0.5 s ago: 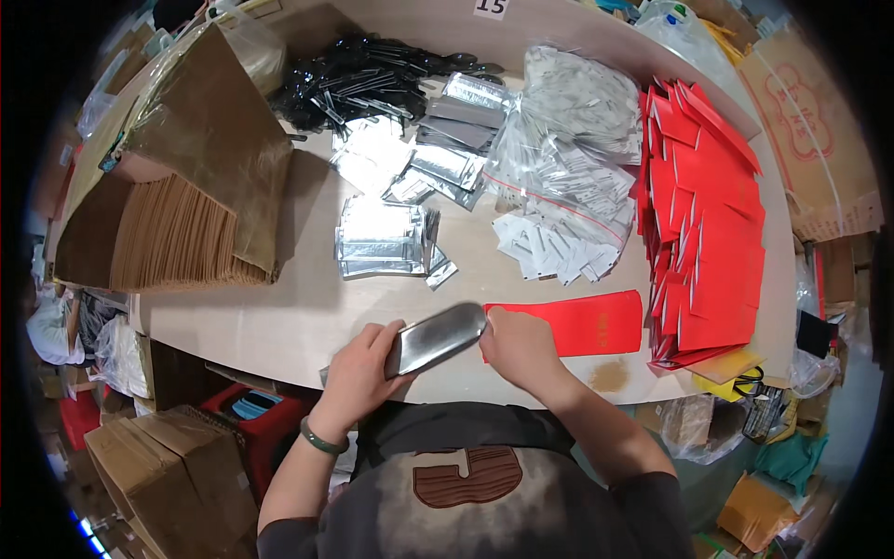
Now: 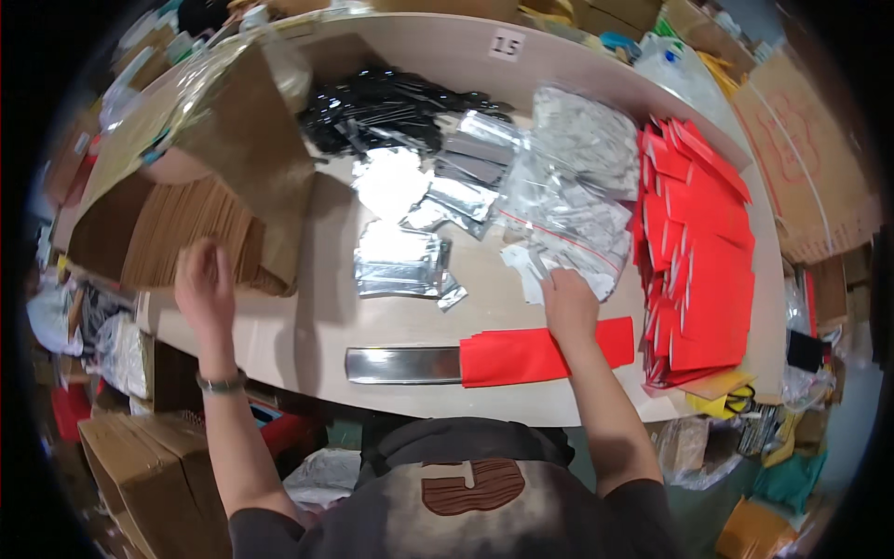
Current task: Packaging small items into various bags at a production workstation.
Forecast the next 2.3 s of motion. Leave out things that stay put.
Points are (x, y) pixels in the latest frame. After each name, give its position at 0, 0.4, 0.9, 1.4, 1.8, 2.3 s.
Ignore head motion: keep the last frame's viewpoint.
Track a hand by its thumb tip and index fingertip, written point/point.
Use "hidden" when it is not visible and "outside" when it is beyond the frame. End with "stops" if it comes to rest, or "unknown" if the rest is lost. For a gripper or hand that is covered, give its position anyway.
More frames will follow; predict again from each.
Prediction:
long metal scoop: (412, 365) (412, 365) (412, 365) (403, 354) (413, 366) (510, 376)
red paper sleeve: (542, 354) (542, 354) (542, 354) (538, 355) (557, 349) (719, 254)
pair of wooden chopsticks: hidden (233, 243) (302, 304) (419, 357) hidden hidden
small white paper packet: (538, 266) (388, 289) (402, 371) hidden hidden hidden
silver foil packet: hidden (382, 279) (399, 371) (420, 359) hidden hidden
left hand: (234, 269)/(227, 251) (222, 265)/(228, 255) (265, 362)/(272, 354) (394, 360)/(394, 346) (404, 380)/(394, 345) (479, 415)/(483, 378)
right hand: (540, 283)/(552, 279) (415, 284)/(411, 275) (430, 379)/(433, 362) (453, 393)/(459, 367) (483, 382)/(470, 367) (498, 383)/(495, 348)

